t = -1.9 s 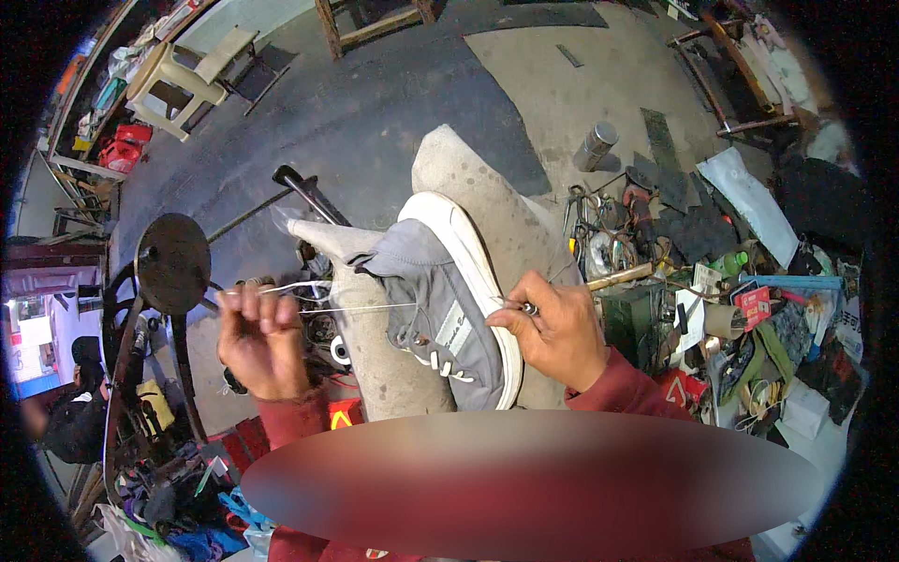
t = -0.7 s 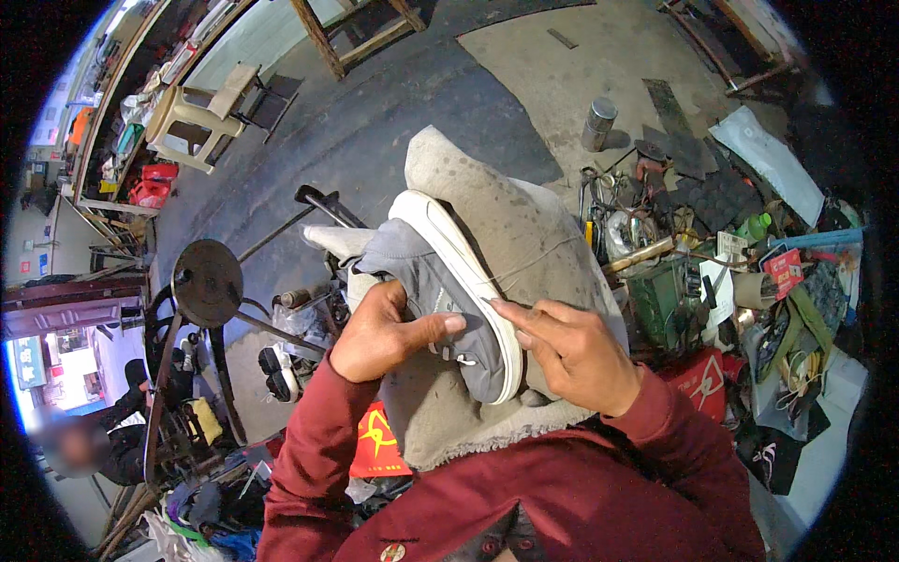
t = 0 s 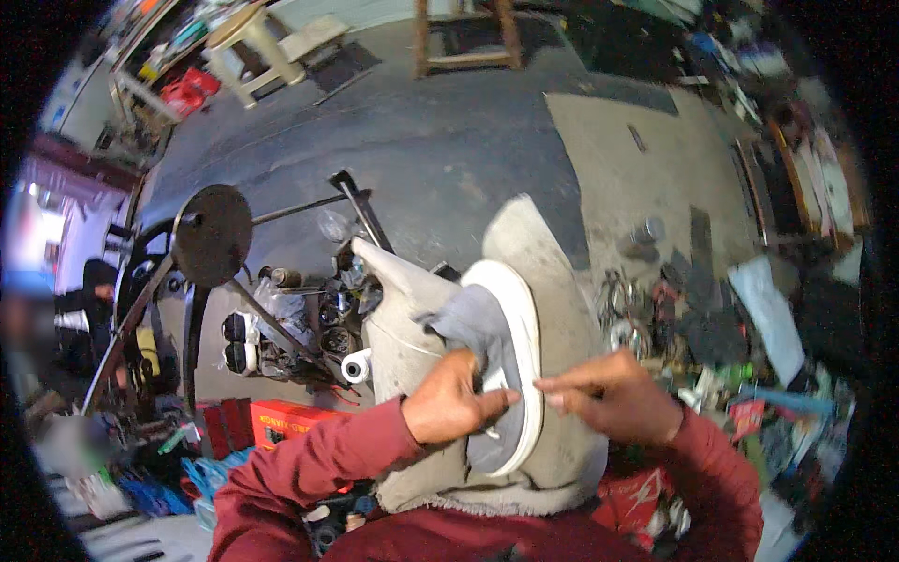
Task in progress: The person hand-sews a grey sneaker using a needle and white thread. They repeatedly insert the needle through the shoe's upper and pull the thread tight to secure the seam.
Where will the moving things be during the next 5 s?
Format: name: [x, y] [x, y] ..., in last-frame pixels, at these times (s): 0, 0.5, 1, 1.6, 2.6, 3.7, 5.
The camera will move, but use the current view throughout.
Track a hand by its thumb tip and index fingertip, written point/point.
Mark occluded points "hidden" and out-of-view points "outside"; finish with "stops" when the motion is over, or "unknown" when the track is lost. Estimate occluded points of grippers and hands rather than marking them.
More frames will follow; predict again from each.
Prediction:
metal sewing awl: [553, 389] [548, 385] [562, 385] [542, 378] [580, 382] [563, 380] [579, 368]
white thread: [407, 344] [407, 344] [457, 354] [465, 349] [567, 370] [407, 341] [502, 360]
left hand: [518, 396]/[499, 392] [517, 398]/[492, 383] [447, 375]/[451, 355] [464, 361]/[461, 357] [497, 378]/[481, 391] [352, 315]/[342, 335] [498, 371]/[487, 369]
right hand: [557, 400]/[542, 383] [546, 397]/[551, 382] [542, 396]/[553, 380] [542, 384]/[555, 372] [555, 397]/[603, 388] [520, 407]/[558, 380] [554, 382]/[577, 354]

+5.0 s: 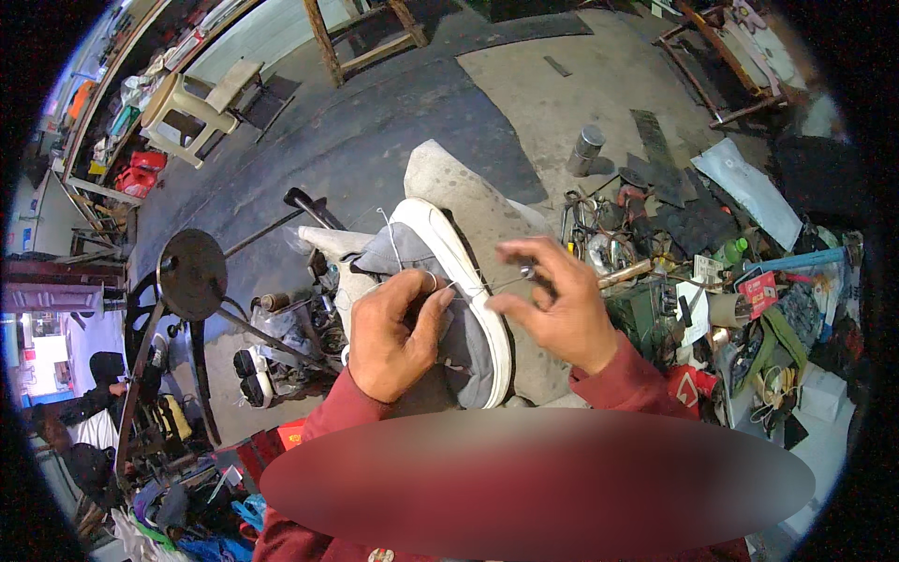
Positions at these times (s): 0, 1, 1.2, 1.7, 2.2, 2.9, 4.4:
metal sewing awl: [528, 271] [543, 276] [525, 317] [509, 334] [513, 313] stops
white thread: [447, 285] [503, 294] [528, 285] [528, 285] [528, 285] [528, 285] [492, 313]
left hand: [443, 294]/[433, 296] [272, 303]/[259, 293] [356, 323]/[347, 296] [461, 331]/[458, 318] [483, 325]/[470, 320] [485, 328]/[471, 325] [461, 329]/[446, 338]
right hand: [508, 292]/[522, 259] [528, 293]/[530, 263] [536, 332]/[515, 294] [529, 359]/[503, 320] [529, 322]/[506, 314] [516, 322]/[517, 311] [499, 328]/[511, 303]

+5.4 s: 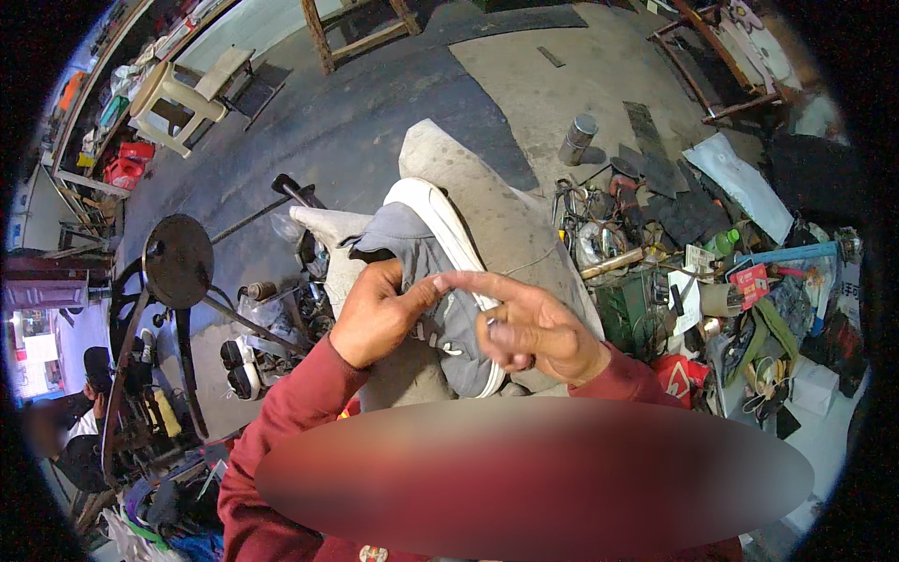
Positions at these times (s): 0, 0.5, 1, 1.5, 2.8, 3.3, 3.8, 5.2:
metal sewing awl: [490, 320] [526, 283] [526, 301] [508, 304] [505, 308] [644, 273] [515, 331] [517, 316]
white thread: [517, 267] [396, 303] [496, 297] [464, 285] [355, 312] [531, 291] [364, 323] [364, 323]
left hand: [444, 283]/[438, 298] [392, 302]/[358, 302] [413, 330]/[415, 333] [448, 293]/[441, 291] [206, 272]/[221, 265] [272, 299]/[256, 276] [443, 321]/[438, 312] [485, 326]/[449, 346]
right hand: [531, 323]/[486, 293] [487, 323]/[515, 286] [505, 329]/[515, 303] [519, 308]/[511, 289] [481, 320]/[510, 309] [633, 277]/[636, 259] [532, 351]/[508, 310] [523, 329]/[511, 321]

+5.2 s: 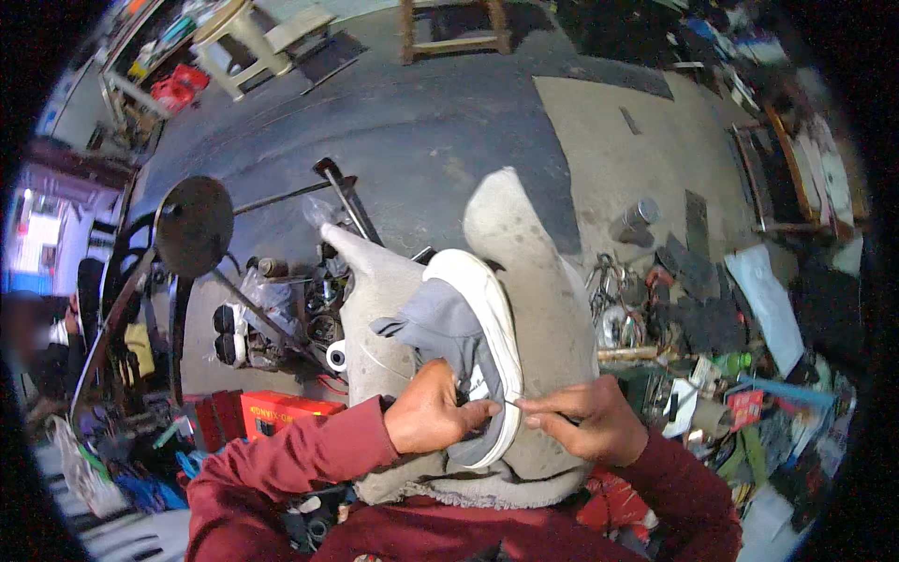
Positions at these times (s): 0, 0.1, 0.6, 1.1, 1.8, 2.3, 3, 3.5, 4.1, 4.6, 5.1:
metal sewing awl: [531, 409] [530, 407] [539, 408] [544, 408] [527, 399] [544, 403] [581, 422] [577, 410] [539, 389] [524, 389] [622, 372]
white thread: [377, 362] [377, 362] [377, 362] [413, 350] [527, 377] [517, 397] [546, 394] [540, 385] [521, 393] [501, 379] [536, 386]
left hand: [497, 407]/[455, 414] [498, 410]/[459, 413] [459, 402]/[450, 393] [387, 360]/[392, 350] [475, 413]/[430, 389] [480, 393]/[468, 391] [478, 371]/[471, 371] [463, 360]/[439, 356] [393, 376]/[381, 380] [478, 383]/[478, 378] [465, 371]/[465, 371]
right hand: [533, 424]/[524, 412] [531, 419]/[527, 409] [532, 421]/[537, 410] [529, 415]/[531, 402] [527, 408]/[536, 398] [516, 417]/[539, 400] [576, 436]/[572, 390] [541, 416]/[563, 404] [506, 408]/[532, 388] [529, 408]/[528, 385] [608, 373]/[610, 349]

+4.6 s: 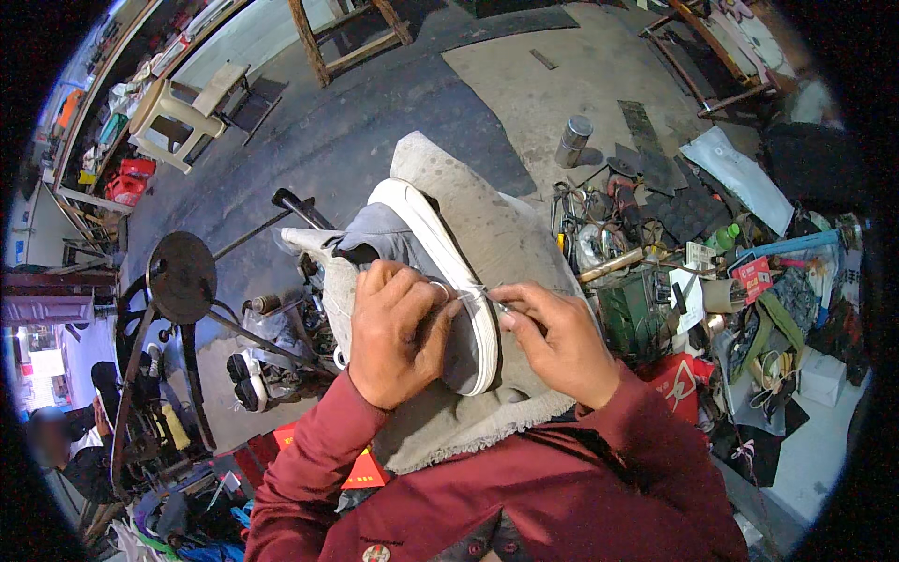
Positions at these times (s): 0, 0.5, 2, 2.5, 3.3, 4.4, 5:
grey sneaker with white sole: [428, 270] [428, 270] [428, 270] [432, 289] [429, 291] [427, 286] [427, 283]
metal sewing awl: [500, 306] [588, 258] [612, 250] [505, 346] [505, 339] [510, 322] [507, 320]
white thread: [464, 294] [493, 284] [523, 287] [506, 290] stops
left hand: [448, 309]/[444, 301] [428, 297]/[430, 298] [237, 281]/[227, 266] [428, 325]/[413, 318] [433, 319]/[430, 313] [469, 329]/[448, 303] [473, 330]/[460, 315]
right hand: [511, 323]/[502, 301] [573, 263]/[568, 242] [597, 259]/[595, 256] [518, 367]/[499, 330] [529, 366]/[505, 331] [515, 337]/[500, 325] [494, 331]/[496, 323]

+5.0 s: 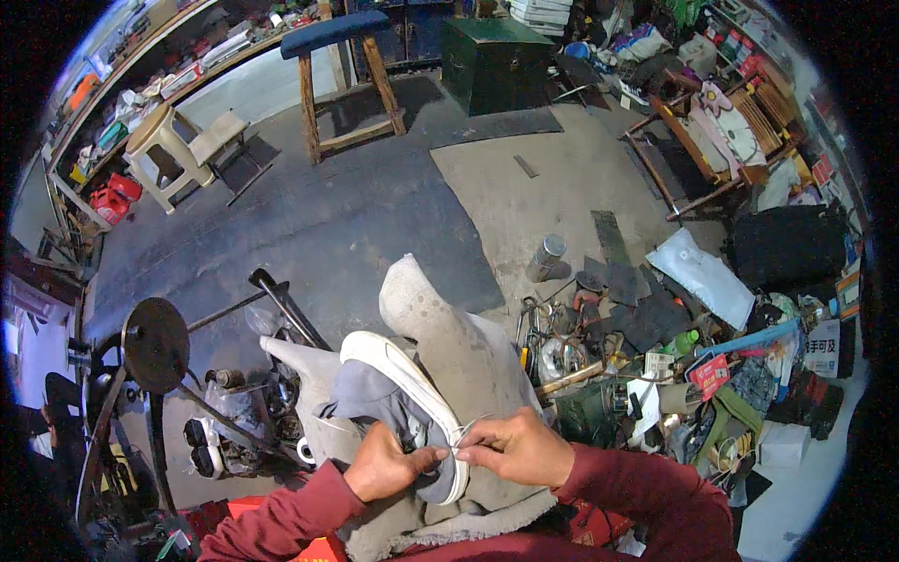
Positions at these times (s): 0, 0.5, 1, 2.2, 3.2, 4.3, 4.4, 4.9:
grey sneaker with white sole: [403, 407] [417, 408] [417, 411] [444, 390] [437, 378] [422, 391] [429, 396] [394, 397]
metal sewing awl: [475, 445] [496, 436] [490, 432] [496, 417] hidden [511, 392] [516, 390] [470, 448]
white thread: [471, 424] [471, 424] hidden hidden hidden [375, 439] [372, 436] [358, 423]
left hand: [443, 452]/[431, 436] [420, 448]/[393, 435] [341, 417]/[347, 431] [463, 416]/[439, 399] [443, 384]/[426, 378] [297, 381]/[331, 395] [398, 417]/[393, 424] [427, 450]/[439, 436]
right hand: [463, 455]/[464, 447] [481, 446]/[478, 437] [486, 441]/[483, 435] [486, 433]/[496, 422] [593, 360]/[569, 365] [489, 407]/[497, 396] [497, 408]/[495, 397] [482, 464]/[468, 447]

